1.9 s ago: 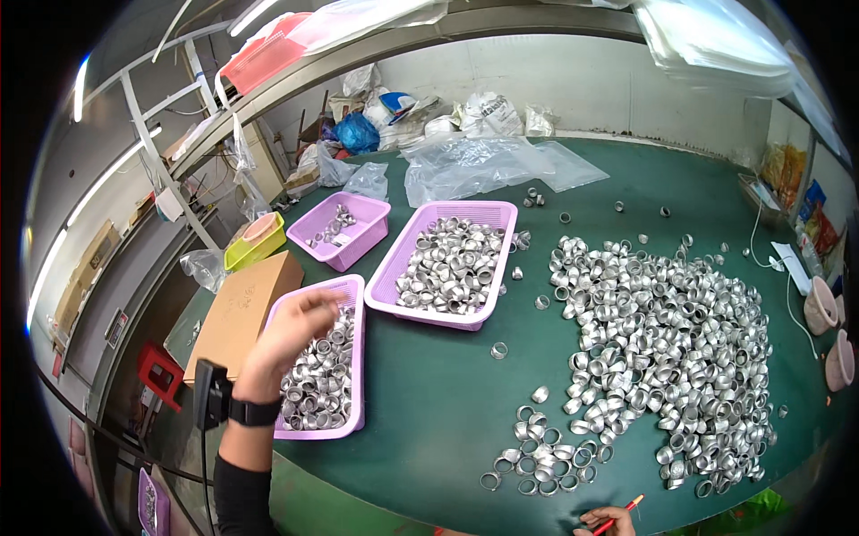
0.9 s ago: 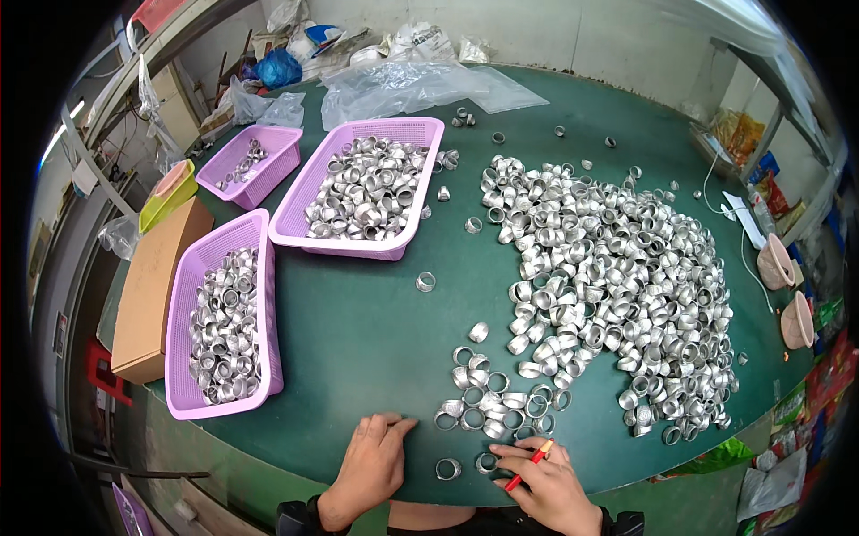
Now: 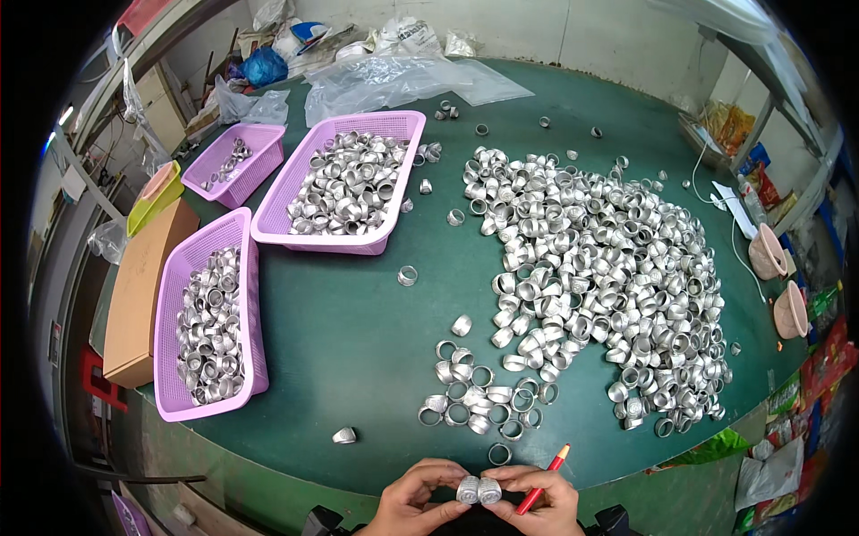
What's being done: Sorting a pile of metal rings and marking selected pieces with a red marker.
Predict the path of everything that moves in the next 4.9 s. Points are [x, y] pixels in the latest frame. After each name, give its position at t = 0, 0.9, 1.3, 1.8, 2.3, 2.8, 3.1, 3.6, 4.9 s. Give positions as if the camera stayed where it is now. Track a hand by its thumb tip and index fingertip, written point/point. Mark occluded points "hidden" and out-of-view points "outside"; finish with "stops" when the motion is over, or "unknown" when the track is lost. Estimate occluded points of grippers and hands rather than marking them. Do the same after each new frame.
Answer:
red marker pencil: [542, 480] [539, 486] [544, 490] [588, 463] [542, 487] [546, 494] [548, 483] [500, 501] [581, 485]
silver metal ring: [468, 490] [461, 500] [461, 503] [462, 503] [488, 507] [488, 507] [473, 494] [455, 482] [431, 516]
silver metal ring: [489, 492] [491, 492] [492, 497] [542, 460] [541, 457] [541, 457] [541, 457] [541, 457] hidden
left hand: [460, 497]/[461, 470] [473, 514]/[456, 486] [475, 517]/[452, 491] [483, 517]/[458, 490] [489, 522]/[485, 491] [474, 522]/[488, 491] [469, 505]/[467, 477] [455, 496]/[451, 476] [450, 507]/[452, 510]
right hand: [491, 504]/[509, 485] [491, 505]/[509, 486] [488, 509]/[511, 494] [539, 474]/[564, 470] [495, 503]/[517, 496] [494, 505]/[521, 500] [530, 487]/[523, 479] [468, 496]/[480, 491] [537, 494]/[552, 476]

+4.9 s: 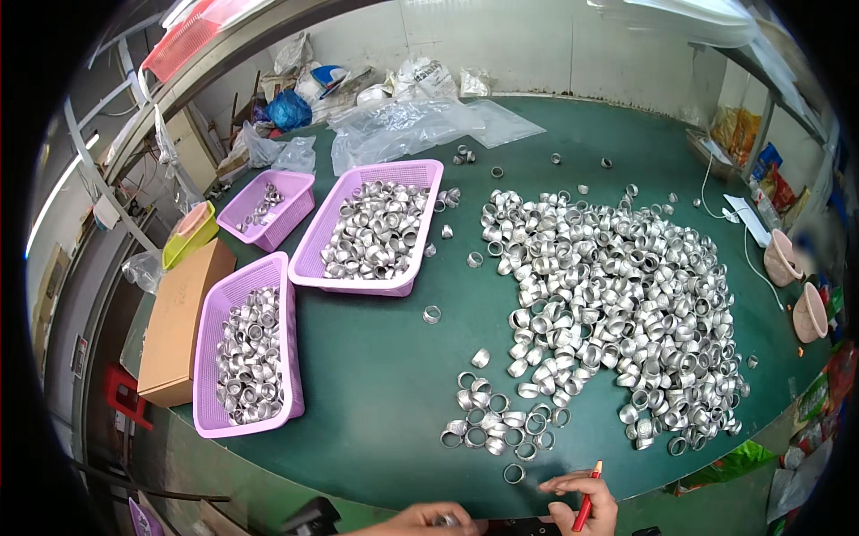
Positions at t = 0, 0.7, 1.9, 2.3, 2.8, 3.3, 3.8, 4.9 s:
red marker pencil: [588, 497] [521, 452] [514, 468] [577, 440] [588, 475] [581, 478] [553, 506] [553, 515]
silver metal ring: [514, 473] [514, 473] [461, 495] [485, 494] [478, 496] [483, 495] [495, 516] [490, 521]
silver metal ring: hidden hidden hidden [545, 444] [559, 460] [554, 476] [519, 512] [515, 516]
left hand: [466, 515]/[468, 518] [471, 452]/[465, 437] [466, 504]/[462, 486] [485, 504]/[489, 488] [482, 506]/[487, 487] [486, 508]/[482, 492] [489, 525]/[492, 500] [498, 535]/[484, 509]
right hand: [547, 506]/[561, 488] [503, 462]/[510, 456] [499, 474]/[497, 464] [551, 444]/[560, 437] [566, 479]/[575, 462] [559, 494]/[557, 473] [508, 526]/[521, 504] [510, 530]/[528, 508]

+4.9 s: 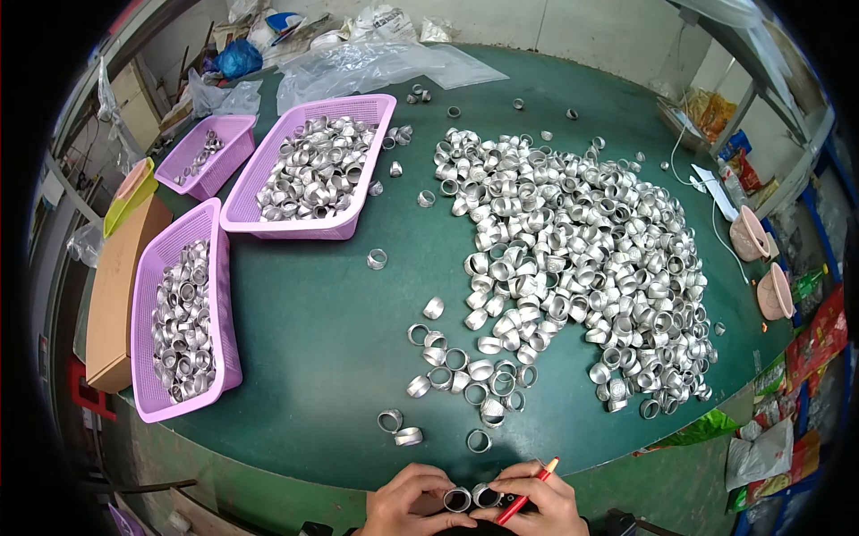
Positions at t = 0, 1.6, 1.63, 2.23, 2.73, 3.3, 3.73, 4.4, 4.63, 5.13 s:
red marker pencil: [529, 492] [517, 455] [521, 455] [522, 480] [525, 483] [530, 485] [539, 488] [564, 470] [545, 433] [534, 442]
silver metal ring: [458, 500] [425, 487] [424, 491] [424, 496] [417, 504] [422, 505] hidden hidden hidden hidden
silver metal ring: [389, 421] [389, 421] [389, 421] [389, 421] [389, 421] [389, 421] [389, 421] [389, 421] [388, 423] [420, 446]
silver metal ring: [408, 435] [439, 470] [447, 472] [461, 489] [453, 491] [457, 499] [444, 510] hidden hidden hidden
silver metal ring: [479, 441] [486, 456] [485, 457] [493, 485] [481, 491] [489, 496] [466, 505] hidden hidden hidden
silver metal ring: [493, 411] [493, 411] [493, 411] [493, 411] [493, 411] [493, 411] [493, 411] [493, 411] [493, 411] [486, 443]
left hand: [469, 516]/[449, 487] [460, 485]/[434, 462] [463, 487]/[438, 463] [456, 502]/[467, 475] [463, 504]/[453, 477] [461, 505]/[460, 483] [450, 493]/[473, 482] [343, 319]/[336, 299] [398, 436]/[392, 407] [431, 460]/[418, 430]
right hand: [482, 511]/[500, 486] [497, 474]/[490, 456] [495, 477]/[490, 456] [492, 501]/[496, 469] [476, 508]/[496, 478] [474, 511]/[501, 484] [474, 529]/[506, 490] [541, 467]/[534, 463] [511, 433]/[515, 420] [486, 455]/[504, 440]

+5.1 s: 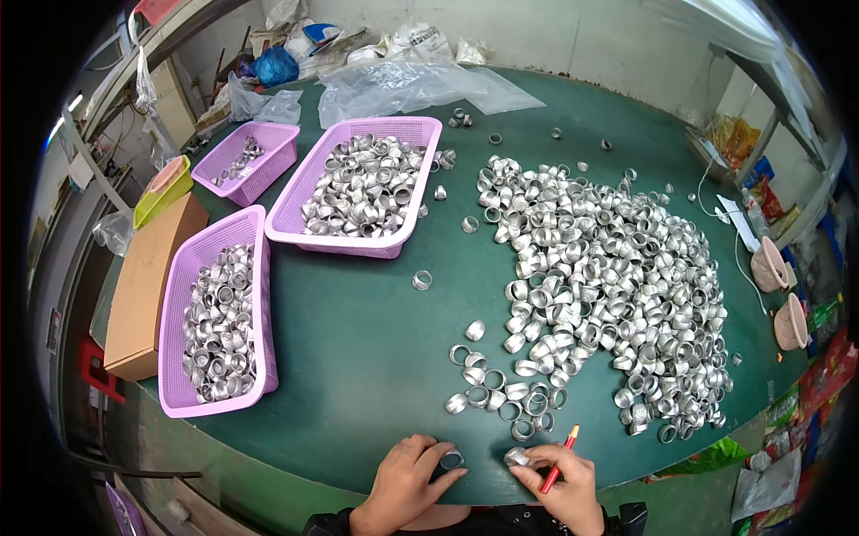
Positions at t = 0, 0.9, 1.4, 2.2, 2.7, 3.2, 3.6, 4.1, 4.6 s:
red marker pencil: [560, 460] [565, 496] [566, 487] [568, 496] [573, 458] [564, 459] [554, 456] [573, 481] [559, 478]
silver metal ring: [451, 460] [491, 499] [492, 498] [486, 498] hidden hidden hidden hidden hidden
silver metal ring: [517, 458] [513, 497] [528, 496] [520, 495] hidden hidden hidden hidden hidden
silver metal ring: [456, 403] [456, 403] [456, 403] [456, 403] [456, 403] [470, 426] [464, 456] [497, 492] [501, 495]
silver metal ring: [522, 429] [522, 429] [522, 429] [522, 429] [522, 429] [532, 445] [530, 449] [524, 489] [531, 493]
left hand: [459, 473]/[450, 444] [482, 505]/[483, 479] [478, 507]/[485, 484] [491, 508]/[487, 484] [472, 502]/[481, 494] [462, 438]/[459, 433] [466, 471]/[447, 447] [494, 512]/[478, 472] [482, 511]/[492, 488]
right hand: [513, 471]/[531, 457] [510, 511]/[525, 497] [523, 508]/[542, 486] [512, 509]/[538, 489] [528, 460]/[550, 455] [529, 465]/[538, 459] [530, 468]/[530, 454] [527, 499]/[540, 481] [542, 502]/[538, 480]

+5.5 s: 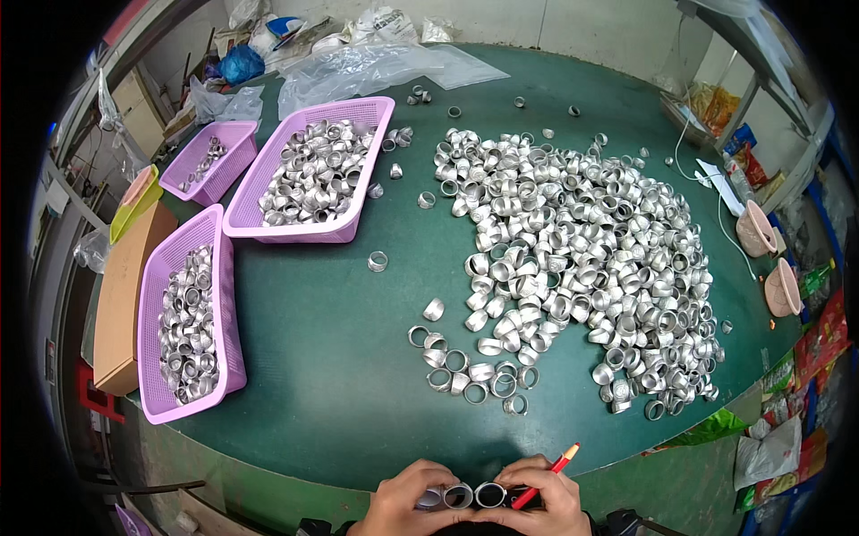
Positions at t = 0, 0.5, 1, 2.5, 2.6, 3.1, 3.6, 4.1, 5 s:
red marker pencil: [545, 477] [560, 480] [572, 468] [550, 465] [554, 458] [550, 458] [569, 486] [538, 470] [503, 463]
silver metal ring: [458, 497] [436, 513] hidden hidden hidden hidden hidden hidden hidden
silver metal ring: [490, 496] [460, 499] hidden hidden hidden hidden hidden hidden hidden
silver metal ring: hidden hidden hidden [445, 469] [445, 471] [447, 474] [469, 501] [473, 500] [451, 503]
silver metal ring: hidden hidden hidden [505, 464] [506, 462] [513, 459] [504, 502] [506, 492] [493, 501]
left hand: [465, 501]/[456, 472] [453, 487]/[468, 484] [273, 176]/[275, 163] [439, 490]/[441, 476] [441, 495]/[438, 478] [450, 488]/[443, 467] [461, 510]/[465, 485] [459, 512]/[476, 482] [488, 518]/[485, 482]
right hand: [480, 512]/[509, 477] [488, 524]/[529, 487] [529, 485]/[547, 471] [529, 474]/[524, 465] [533, 470]/[527, 461] [507, 475]/[521, 465] [502, 519]/[531, 496] [523, 503]/[520, 479] [517, 485]/[496, 480]

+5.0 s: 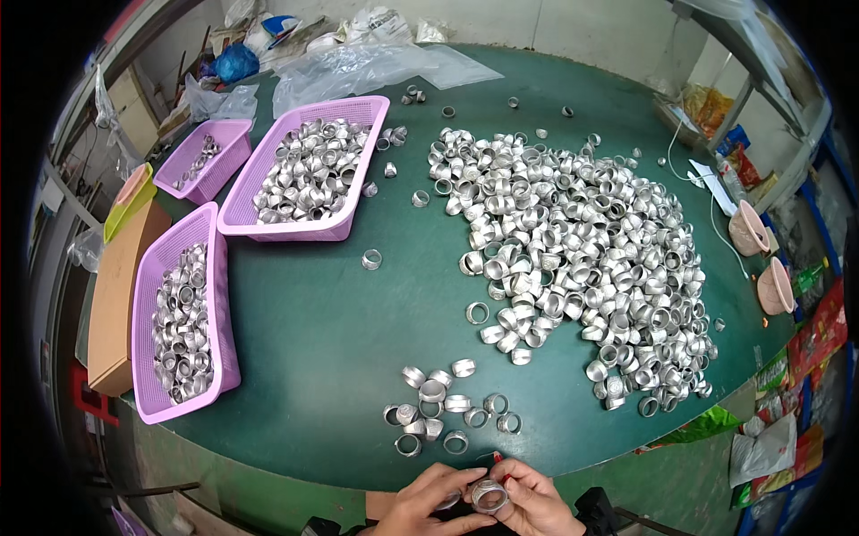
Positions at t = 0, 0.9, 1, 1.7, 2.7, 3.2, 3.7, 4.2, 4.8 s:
red marker pencil: [498, 460] [522, 459] [518, 463] [489, 486] [520, 473] [518, 471] [505, 477] [494, 482] [501, 480]
silver metal ring: [447, 500] [429, 495] [428, 494] hidden hidden [347, 456] [449, 500] [446, 480] [444, 478]
silver metal ring: [489, 497] [452, 489] [451, 488] [448, 477] [424, 500] hidden hidden hidden hidden
left hand: [484, 514]/[480, 478] [453, 505]/[443, 474] [453, 503]/[443, 473] [450, 497]/[445, 467] [413, 511]/[401, 482] [346, 472]/[344, 418] [457, 519]/[446, 484] [449, 496]/[448, 469] [444, 494]/[445, 467]
right hand: [512, 481]/[491, 476] [519, 464]/[509, 456] [516, 464]/[507, 457] [462, 485]/[470, 479] [502, 471]/[484, 461] [488, 477]/[484, 470] [462, 497]/[471, 477] [475, 480]/[481, 472] [469, 484]/[481, 476]

